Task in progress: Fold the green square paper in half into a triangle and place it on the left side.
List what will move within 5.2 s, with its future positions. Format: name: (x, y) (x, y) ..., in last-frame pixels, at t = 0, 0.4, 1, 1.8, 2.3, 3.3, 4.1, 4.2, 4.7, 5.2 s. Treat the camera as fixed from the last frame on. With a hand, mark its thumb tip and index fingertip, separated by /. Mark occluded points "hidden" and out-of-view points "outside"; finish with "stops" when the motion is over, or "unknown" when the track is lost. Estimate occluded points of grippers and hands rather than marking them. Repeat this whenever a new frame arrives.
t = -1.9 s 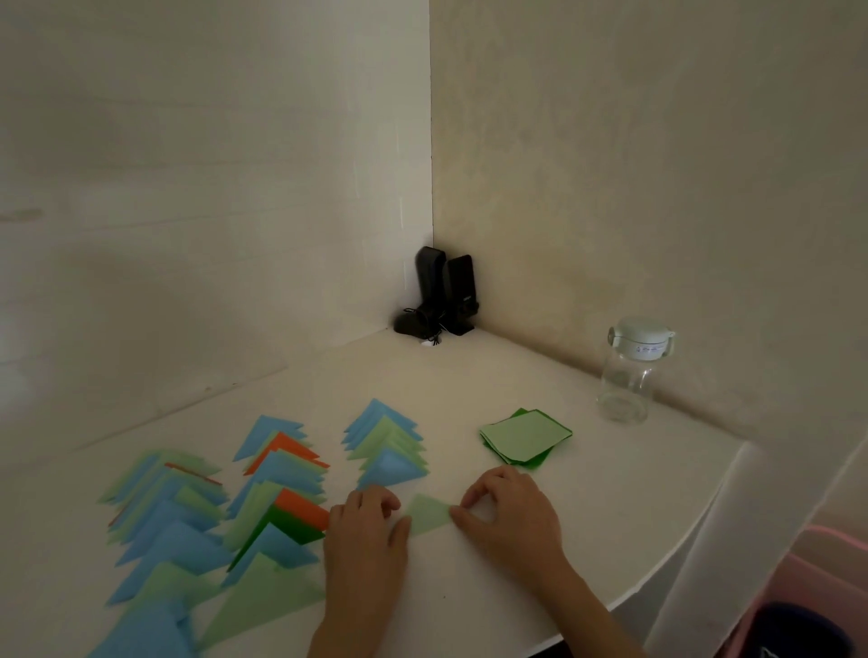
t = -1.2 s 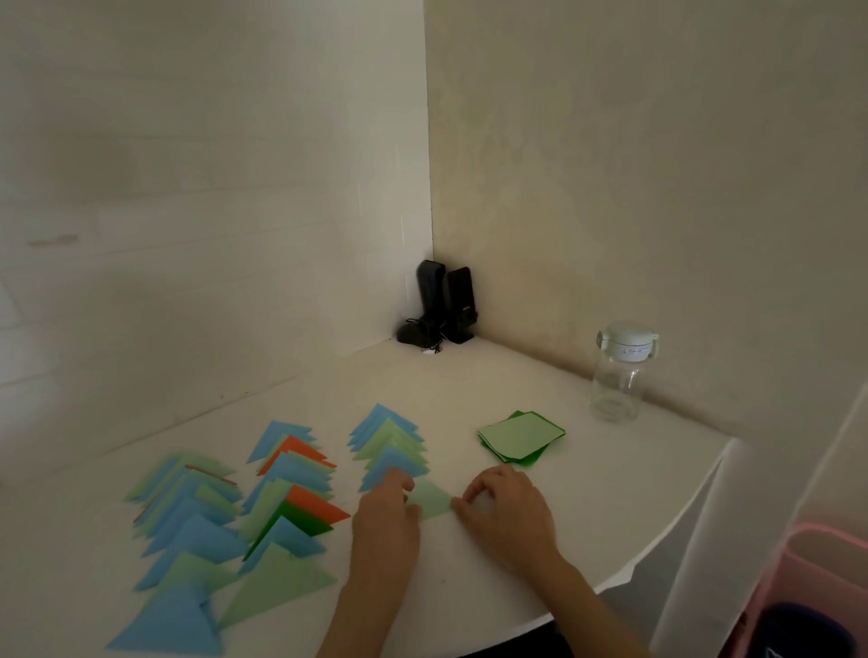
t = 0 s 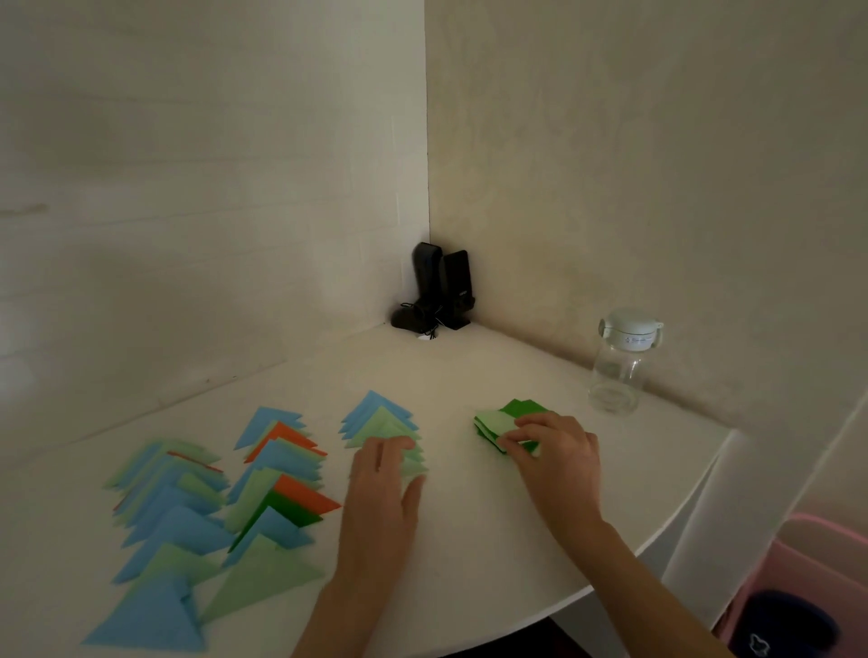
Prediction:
light green paper: (408, 468) (350, 482) stops
light green paper: (502, 426) (459, 492) (454, 490) (450, 492) (438, 492) (445, 500) (451, 508) (455, 512) (436, 507) (430, 499)
left hand: (419, 476)/(416, 445) (444, 530)/(444, 511) (438, 521)/(434, 518) (414, 538)/(437, 511) (427, 516)/(428, 523) (428, 507)/(408, 510) (460, 528)/(435, 513) (484, 554)/(438, 523) (420, 541)/(421, 525) (429, 503)/(396, 521)
right hand: (501, 445)/(508, 442) (446, 524)/(454, 532) (445, 525)/(449, 506) (453, 512)/(458, 520) (457, 519)/(458, 525) (448, 525)/(465, 509) (496, 495)/(469, 486) (506, 504)/(471, 495) (451, 513)/(454, 506) (432, 502)/(465, 504)

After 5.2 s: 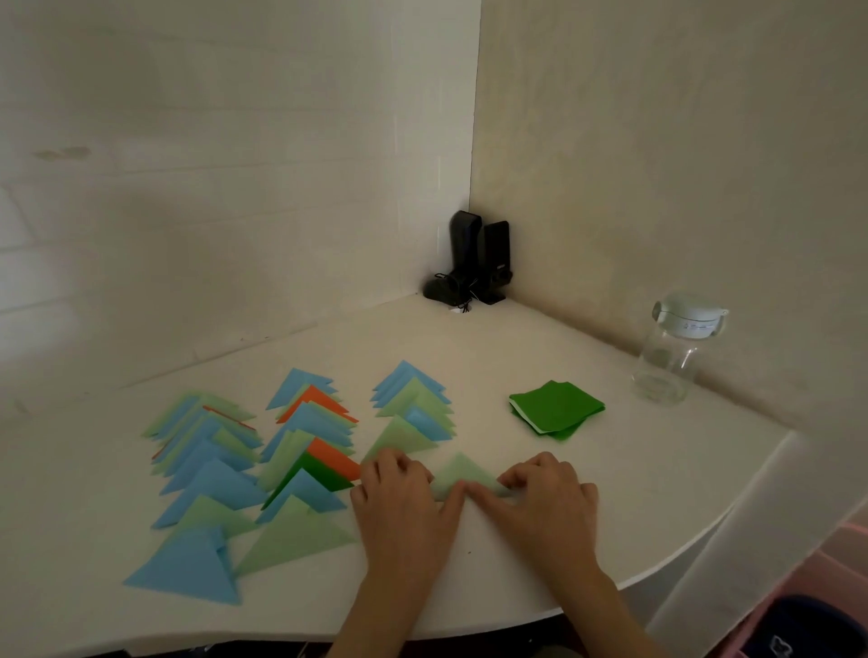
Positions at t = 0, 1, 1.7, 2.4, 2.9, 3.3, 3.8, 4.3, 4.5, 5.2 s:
light green paper: (464, 475) (467, 484) (432, 464) (422, 452) (420, 456) (409, 449) stops
dark green paper: (556, 406) (556, 406) (556, 406) (556, 406) (556, 406) (556, 406) (550, 406) (554, 426) (564, 421) (506, 476)
light green paper: hidden hidden hidden hidden hidden hidden (578, 393) (540, 409) (542, 412) (551, 424)
left hand: (462, 479)/(428, 493) (456, 476)/(445, 441) (420, 467)/(418, 445) (401, 458)/(406, 419) (401, 458)/(408, 421) (469, 486)/(472, 473) (487, 490)/(497, 486) (486, 494)/(497, 493) (484, 494)/(494, 493) (482, 510)/(487, 482)
right hand: (467, 478)/(499, 482) (503, 475)/(498, 463) (456, 469)/(464, 466) (447, 448)/(453, 451) (452, 442)/(458, 444) (531, 437)/(551, 403) (549, 425)/(543, 425) (534, 444)/(570, 453) (548, 436)/(572, 438) (494, 519)/(500, 506)

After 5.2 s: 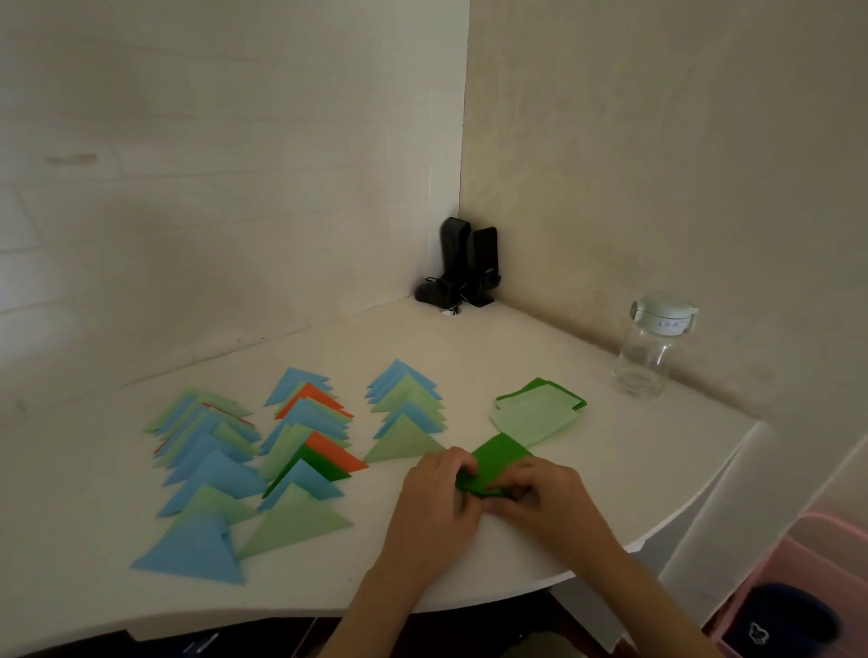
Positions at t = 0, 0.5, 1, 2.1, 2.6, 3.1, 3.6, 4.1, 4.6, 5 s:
dark green paper: (494, 463) (501, 452) (497, 452) (492, 464) (487, 467) (489, 468) (492, 473) (492, 467) (486, 477) (473, 474)
left hand: (472, 494)/(476, 469) (488, 485)/(478, 489) (488, 489)/(480, 479) (475, 487)/(475, 483) (478, 481)/(460, 479) (478, 477)/(453, 482) (456, 480)/(455, 475) (530, 529)/(495, 503) (466, 506)/(471, 509) (448, 487)/(438, 487)
right hand: (483, 502)/(488, 492) (495, 491)/(501, 496) (492, 490)/(499, 479) (507, 489)/(509, 487) (492, 492)/(506, 497) (493, 495)/(510, 499) (505, 500)/(500, 455) (536, 481)/(505, 461) (492, 505)/(491, 478) (489, 478)/(499, 481)

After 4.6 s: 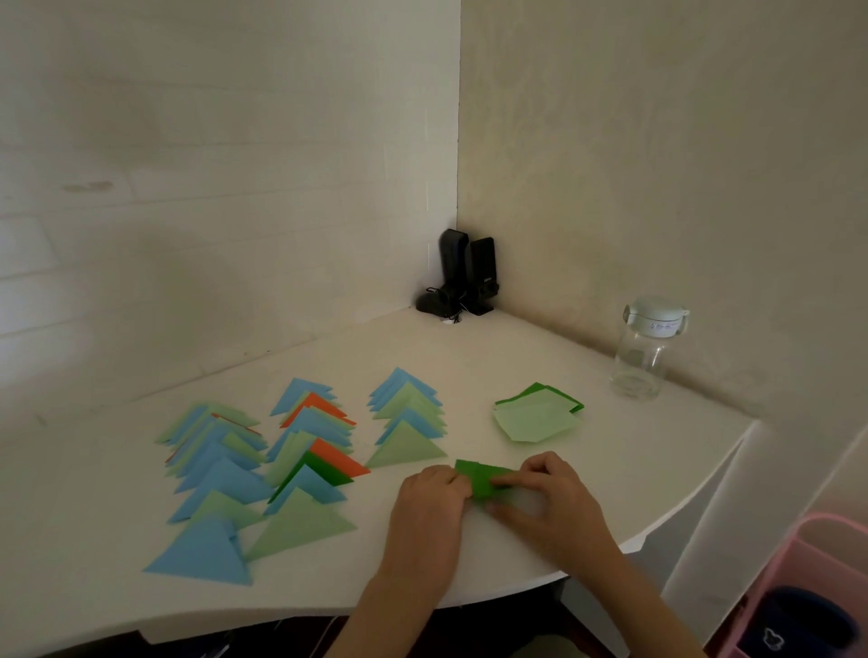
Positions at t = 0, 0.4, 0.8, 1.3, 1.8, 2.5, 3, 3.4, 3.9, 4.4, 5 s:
dark green paper: (483, 479) (472, 478) (471, 476) (466, 480) (469, 479) (460, 475) (407, 460) (428, 468) (396, 464) stops
light green paper: (534, 419) (534, 419) (534, 419) (534, 419) (534, 419) (534, 419) (534, 419) (525, 419) (506, 459) (511, 468) (506, 478)
left hand: (466, 509)/(470, 510) (447, 490)/(438, 490) (469, 472)/(440, 482) (443, 469)/(429, 476) (437, 485)/(444, 480) (436, 479)/(444, 471) (379, 457)/(381, 447) (409, 461)/(413, 457) (485, 486)/(483, 462) (495, 487)/(484, 492) (477, 488)/(480, 484)
right hand: (489, 506)/(489, 480) (487, 480)/(497, 484) (470, 474)/(498, 483) (477, 474)/(512, 476) (497, 478)/(508, 476) (487, 478)/(492, 481) (428, 461)/(438, 460) (513, 449)/(522, 423) (505, 469)/(511, 475) (501, 488)/(514, 500) (521, 501)/(515, 480)

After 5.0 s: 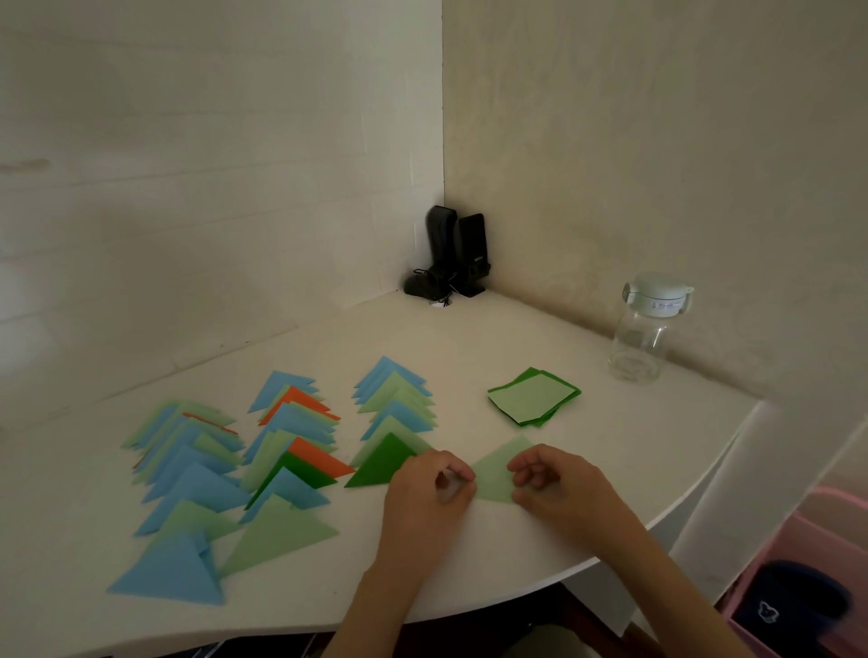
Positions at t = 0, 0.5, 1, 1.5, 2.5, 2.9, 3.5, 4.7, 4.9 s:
light green paper: (500, 473) (495, 480) (488, 472) (488, 472) (496, 484) (493, 487) (466, 484) (473, 495) (478, 495)
left hand: (470, 485)/(473, 482) (465, 504)/(484, 479) (481, 494)/(477, 492) (491, 484)/(472, 462) (517, 504)/(484, 506) (486, 516)/(487, 513) (477, 487)/(451, 490) (470, 487)/(455, 452) (460, 481)/(467, 458)
right hand: (517, 496)/(510, 475) (506, 493)/(509, 500) (504, 496)/(510, 504) (491, 491)/(513, 504) (535, 489)/(502, 483) (502, 504)/(501, 481) (476, 485)/(499, 502) (498, 495)/(504, 492) (498, 496)/(505, 492)

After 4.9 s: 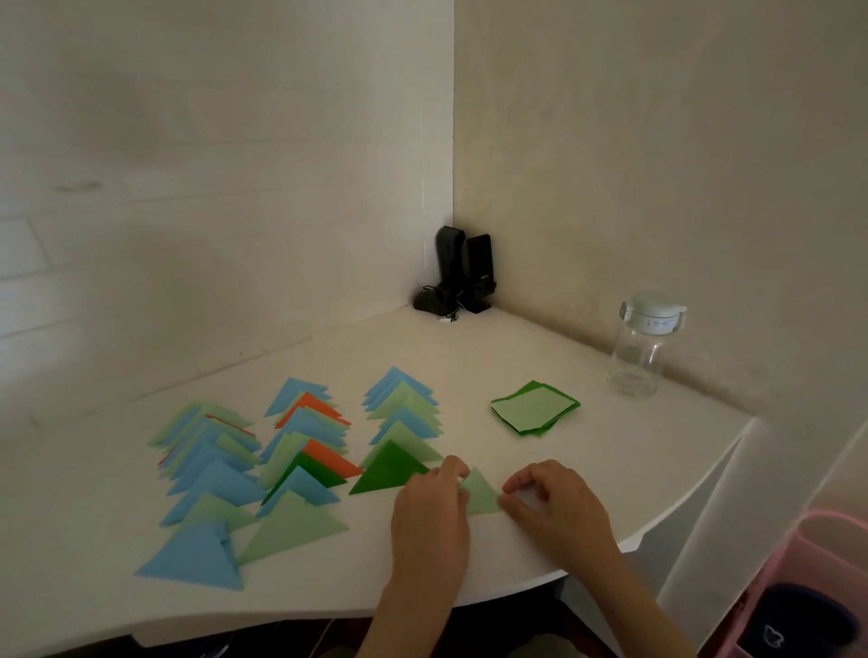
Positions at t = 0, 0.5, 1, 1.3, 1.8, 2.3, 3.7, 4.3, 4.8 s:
light green paper: (479, 494) (402, 488) (391, 480) stops
light green paper: (534, 408) (534, 408) (528, 403) (532, 402) (519, 452) (517, 475) (507, 486) (502, 489) (501, 481)
left hand: (462, 482)/(469, 460) (387, 488)/(387, 477) (461, 472)/(468, 467) (482, 480)/(485, 479) (490, 495)/(496, 462) (500, 505)/(501, 487) (466, 515)/(493, 486) (489, 497)/(486, 490) (499, 491)/(485, 470)
right hand: (498, 498)/(505, 494) (504, 462)/(509, 461) (515, 425)/(522, 411) (529, 419)/(532, 426) (509, 478)/(522, 476) (509, 501)/(518, 506) (524, 498)/(533, 514) (520, 504)/(524, 515) (498, 493)/(521, 506)

